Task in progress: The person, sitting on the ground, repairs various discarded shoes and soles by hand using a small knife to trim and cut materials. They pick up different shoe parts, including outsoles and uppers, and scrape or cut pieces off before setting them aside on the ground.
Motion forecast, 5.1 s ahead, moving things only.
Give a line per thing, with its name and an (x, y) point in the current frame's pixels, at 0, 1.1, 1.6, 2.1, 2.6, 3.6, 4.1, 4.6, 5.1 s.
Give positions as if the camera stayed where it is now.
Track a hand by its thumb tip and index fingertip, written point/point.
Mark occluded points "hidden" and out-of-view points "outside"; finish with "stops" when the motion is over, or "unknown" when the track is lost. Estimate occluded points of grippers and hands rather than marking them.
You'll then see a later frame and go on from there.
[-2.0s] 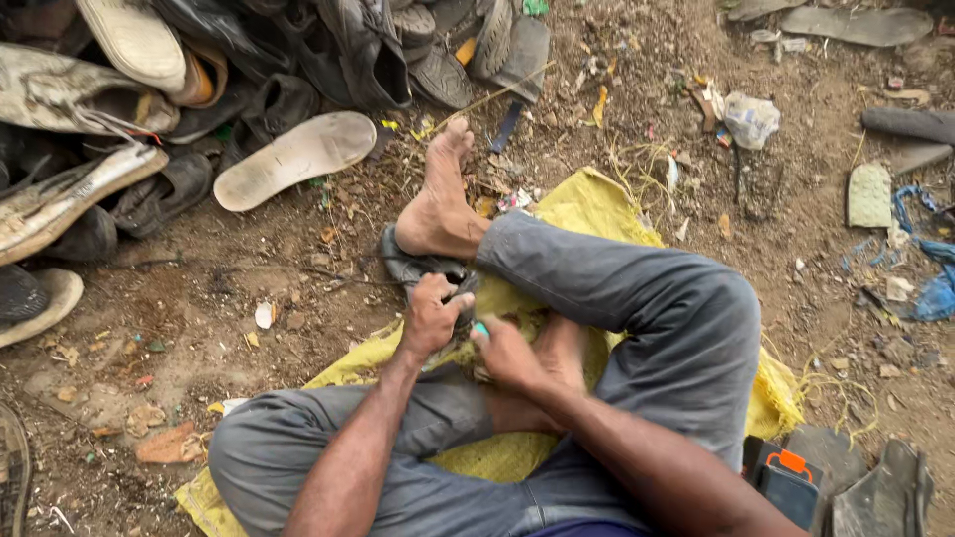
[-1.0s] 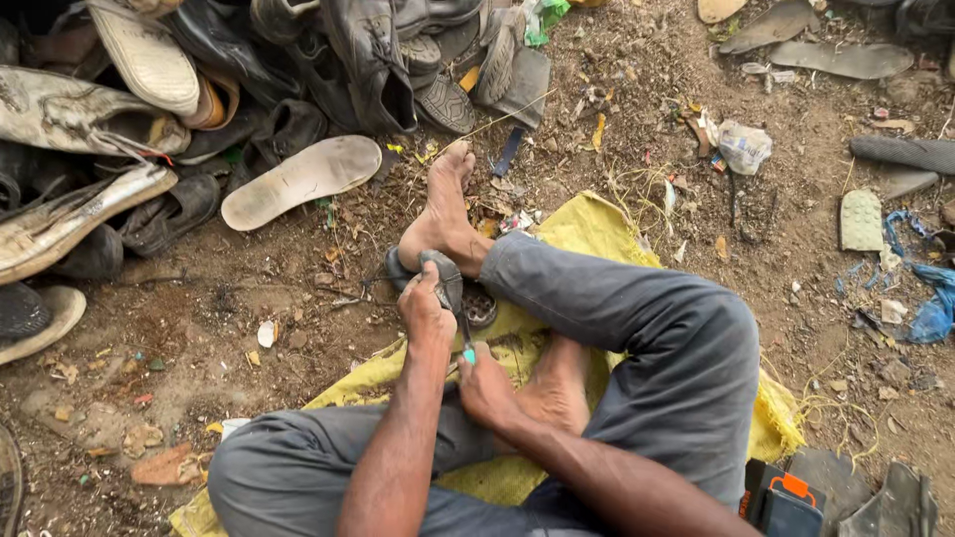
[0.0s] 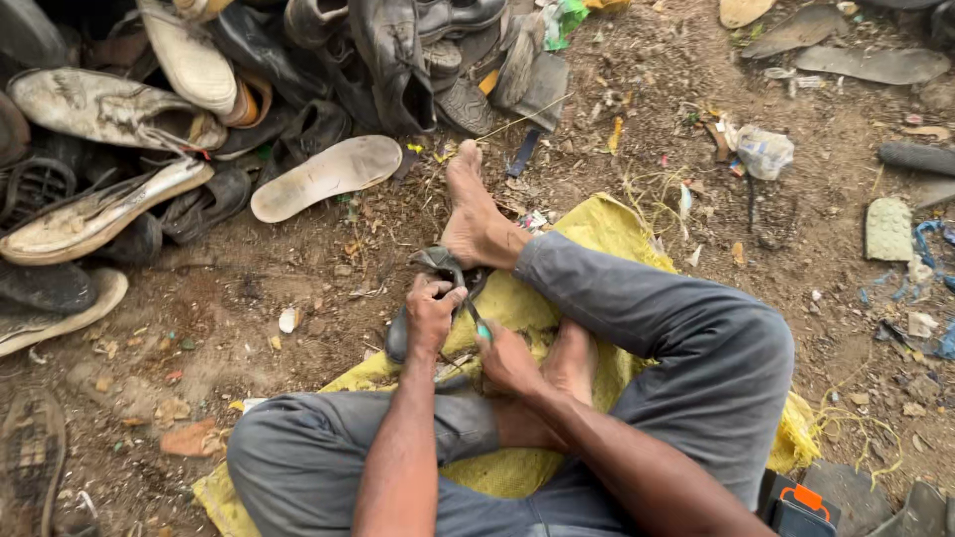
small knife with teal handle: (480, 325) (480, 332) (469, 350) (472, 370) (517, 390) hidden hidden (479, 345) (515, 295)
dark grey shoe upper: (424, 291) (426, 298) (428, 292) (434, 291) (405, 302) (437, 321) (415, 349) (347, 187) hidden
dark shoe sole: (440, 298) (437, 320) (438, 310) (445, 306) (443, 310) (443, 310) (443, 310) (443, 310) (460, 317)
left hand: (463, 292)/(455, 290) (460, 292)/(439, 276) (442, 277)/(437, 276) (424, 264)/(430, 259) (417, 293)/(399, 292) (434, 323)/(412, 327) (408, 358)/(388, 375) (341, 227)/(315, 231) (459, 332)/(427, 346)
right hand: (480, 336)/(484, 326) (480, 337)/(481, 337) (469, 359)/(468, 352) (470, 382)/(479, 383) (516, 396)/(509, 375) (458, 298)/(443, 278) (478, 360)/(459, 343) (496, 372)/(484, 347) (526, 318)/(521, 291)

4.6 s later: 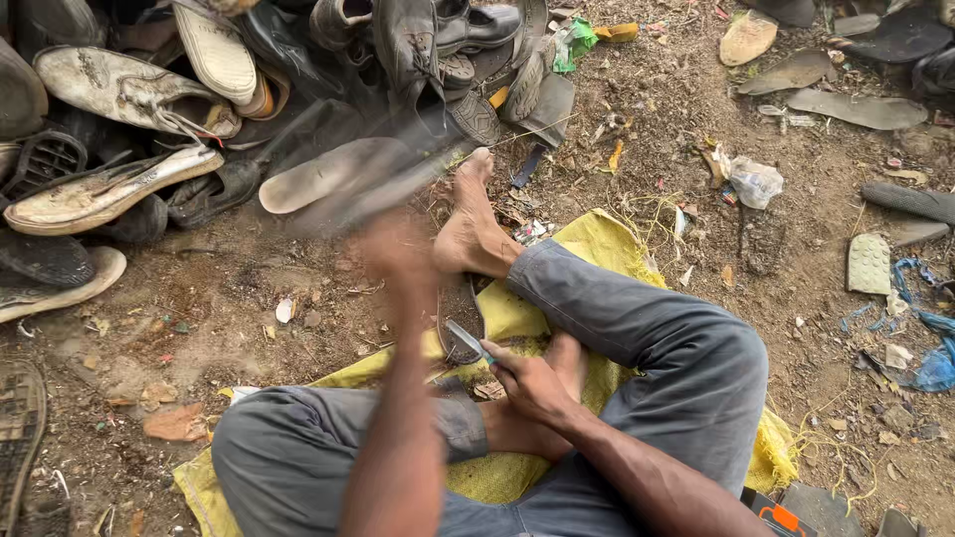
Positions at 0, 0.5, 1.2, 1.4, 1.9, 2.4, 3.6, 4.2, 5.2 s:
small knife with teal handle: (477, 348) (518, 302) (480, 338) (477, 345) (479, 350) (474, 318) (450, 297) (448, 319) (396, 327)
off-white canvas shoe upper: (110, 183) (110, 183) (110, 183) (110, 183) (103, 168) (367, 252) (377, 281) (381, 278) (370, 271)
white rubber shoe sole: (118, 200) (118, 200) (118, 200) (118, 200) (114, 180) (373, 267) (394, 296) (401, 289) (406, 281)
left hand: (363, 214)/(337, 216) (459, 334)/(425, 345) (222, 358)/(233, 341) (278, 196)/(247, 192) (107, 203)/(99, 221) (352, 255)/(354, 258) (398, 300)/(401, 303) (414, 286)/(402, 299) (382, 266)/(383, 283)
right hand: (492, 376)/(482, 350) (526, 325)/(524, 299) (493, 354)/(490, 334) (479, 369)/(472, 337) (479, 369)/(478, 338) (476, 338)/(478, 312) (450, 301)/(442, 287) (462, 345)/(455, 322) (391, 337)/(393, 315)

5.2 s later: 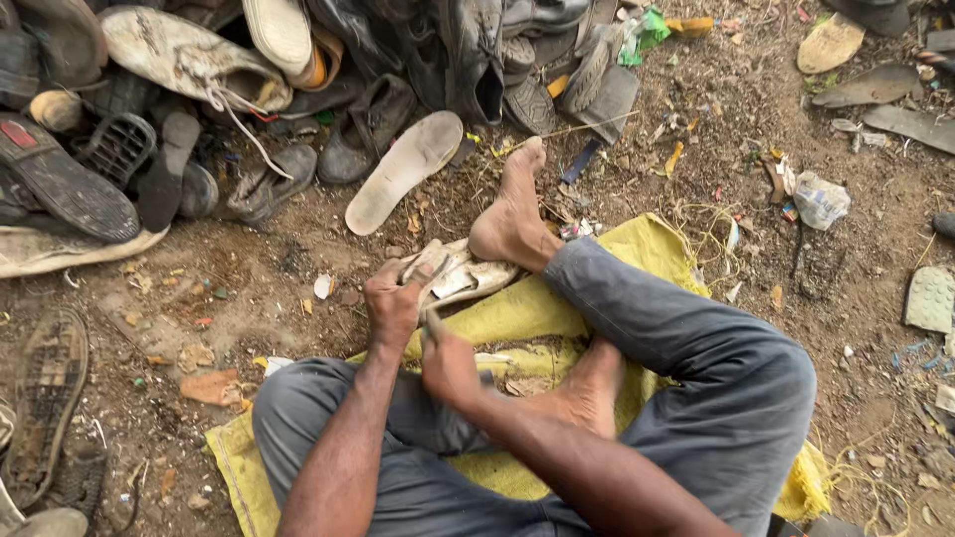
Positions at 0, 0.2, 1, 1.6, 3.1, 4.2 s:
small knife with teal handle: (431, 325) (435, 357) (546, 325) (513, 325) (497, 364) (533, 312)
off-white canvas shoe upper: (428, 272) (402, 261) (494, 280) (517, 276) (508, 263) (450, 282)
white rubber shoe sole: (463, 283) (455, 285) (507, 287) (511, 284) (543, 303) (451, 299)
left hand: (424, 263)/(423, 280) (400, 257)/(407, 268) (504, 294)/(480, 292) (510, 304)/(493, 288) (487, 272)/(491, 268) (526, 286)/(511, 286)
right hand: (427, 335)/(429, 313) (443, 374)/(442, 352) (551, 360)/(546, 335) (517, 333)/(514, 334) (494, 381)/(491, 384) (532, 316)/(533, 311)

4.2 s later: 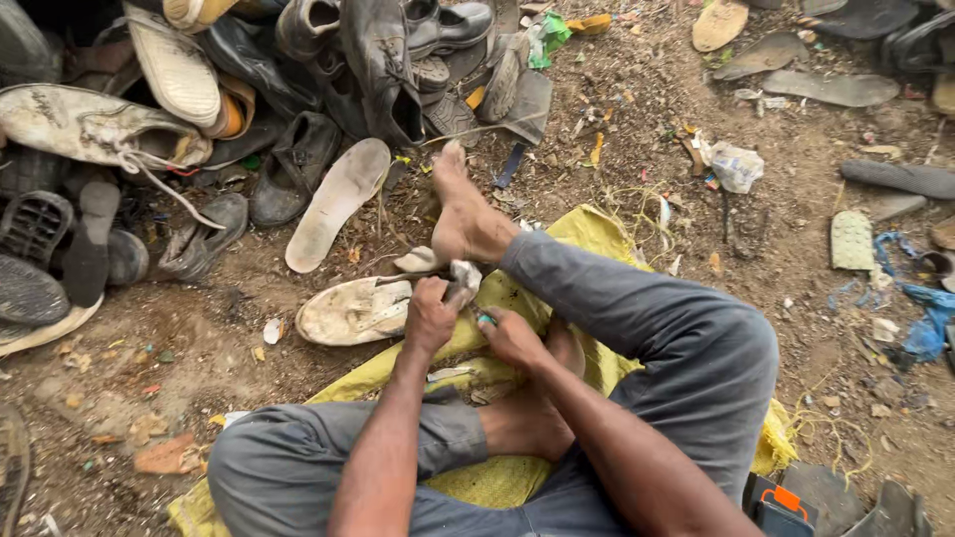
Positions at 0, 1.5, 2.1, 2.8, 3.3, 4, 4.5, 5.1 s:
small knife with teal handle: (483, 318) (458, 322) (419, 356) (419, 345) (406, 403) (444, 359) (459, 390) (461, 389)
off-white canvas shoe upper: (373, 306) (375, 299) (364, 299) (372, 296) (329, 286) (381, 268) (377, 270) (380, 282)
white rubber shoe sole: (380, 322) (361, 337) (371, 327) (394, 317) (387, 320) (425, 307) (431, 313) (439, 312)
brown insole: hidden hidden hidden hidden (388, 305) (425, 296) (428, 303) (436, 301)
left hand: (467, 294)/(454, 297) (439, 318)/(412, 293) (397, 285)/(392, 284) (397, 280)/(400, 291) (332, 278)/(328, 277) (420, 309)/(414, 333) (423, 306)/(418, 333) (418, 301)/(430, 329)
right hand: (482, 322)/(484, 317) (466, 338)/(466, 328) (425, 373)/(426, 368) (421, 356)/(425, 355) (414, 418)/(418, 410) (443, 364)/(445, 359) (459, 392)/(459, 380) (463, 405)/(460, 403)

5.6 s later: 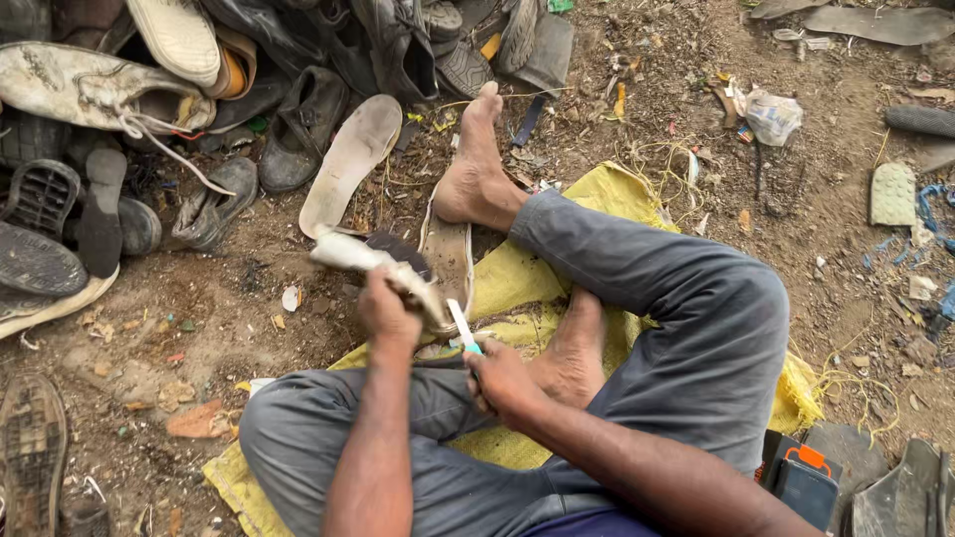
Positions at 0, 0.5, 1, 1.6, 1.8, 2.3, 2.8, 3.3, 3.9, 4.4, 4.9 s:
small knife with teal handle: (466, 336) (470, 348) (473, 341) (472, 343) (458, 336) (496, 357) (420, 255) (411, 280) (485, 272) (487, 281) (483, 259)
off-white canvas shoe upper: (376, 265) (362, 268) (377, 257) (370, 288) (365, 288) (350, 263) (352, 272) (330, 299) (274, 310) stops
white rubber shoe sole: (448, 268) (448, 268) (448, 268) (448, 268) (448, 268) (448, 268) (448, 268) (448, 268) (448, 268) (439, 246) (437, 240)
brown insole: (448, 263) (448, 263) (448, 263) (448, 263) (448, 263) (448, 263) (448, 263) (448, 263) (448, 263) (448, 263) (435, 234)
left hand: (385, 267)/(392, 276) (420, 335)/(428, 321) (439, 321)/(440, 312) (461, 314)/(470, 307) (462, 301)/(464, 295) (411, 285)/(406, 290) (419, 266)/(408, 273) (380, 272)/(378, 271) (419, 261)/(392, 254) (477, 297)/(418, 252) (475, 298)/(418, 255)
right hand: (467, 354)/(463, 356) (479, 363)/(486, 382) (482, 359)/(484, 375) (467, 353)/(467, 373) (463, 354)/(458, 368) (492, 365)/(493, 383) (431, 268)/(423, 256) (428, 291)/(420, 288) (496, 293)/(483, 275) (501, 295)/(492, 286) (494, 273)/(487, 261)

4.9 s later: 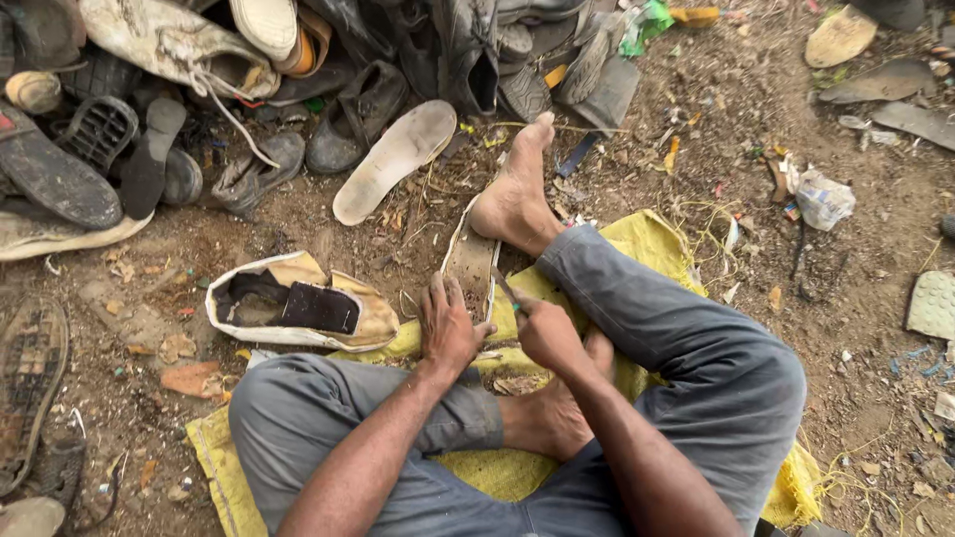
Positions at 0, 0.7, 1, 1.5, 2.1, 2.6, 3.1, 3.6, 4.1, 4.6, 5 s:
small knife with teal handle: (510, 295) (510, 294) (511, 300) (509, 305) (512, 302) (520, 301) (464, 310) (461, 306) (471, 282) (467, 300) (510, 270)
off-white canvas shoe upper: (301, 306) (301, 306) (304, 315) (241, 104) hidden hidden hidden hidden hidden hidden hidden
white rubber shoe sole: (469, 268) (461, 295) (461, 295) (461, 295) (457, 298) (324, 321) hidden hidden hidden hidden hidden
brown insole: (470, 265) (326, 258) (324, 283) (316, 176) (935, 202) stops
pale beige insole: (395, 160) (395, 160) (395, 160) (395, 160) (395, 160) (395, 160) (379, 170) (443, 79) (766, 124) stops
black leather lace-up shoe: (467, 52) (467, 52) (467, 52) (467, 52) (467, 52) (467, 52) (467, 52) (467, 52) (455, 21) (396, 237) (414, 242)
left hand: (496, 332)/(448, 280) (309, 295)/(307, 274) (260, 354)/(289, 297) (393, 125)/(350, 91) (444, 328)/(416, 339) (277, 364)/(269, 355) (345, 220)/(310, 201) (445, 167)/(434, 141) (463, 117)/(459, 129) (383, 305)/(384, 291) (413, 288)/(410, 294)
right hand: (520, 312)/(514, 297) (516, 308)/(513, 285) (520, 315)/(516, 294) (520, 320)/(515, 297) (525, 322)/(517, 297) (529, 322)/(523, 298) (475, 336)/(468, 304) (463, 224)/(476, 189) (480, 141)/(519, 111) (477, 323)/(473, 299) (514, 299)/(513, 278)

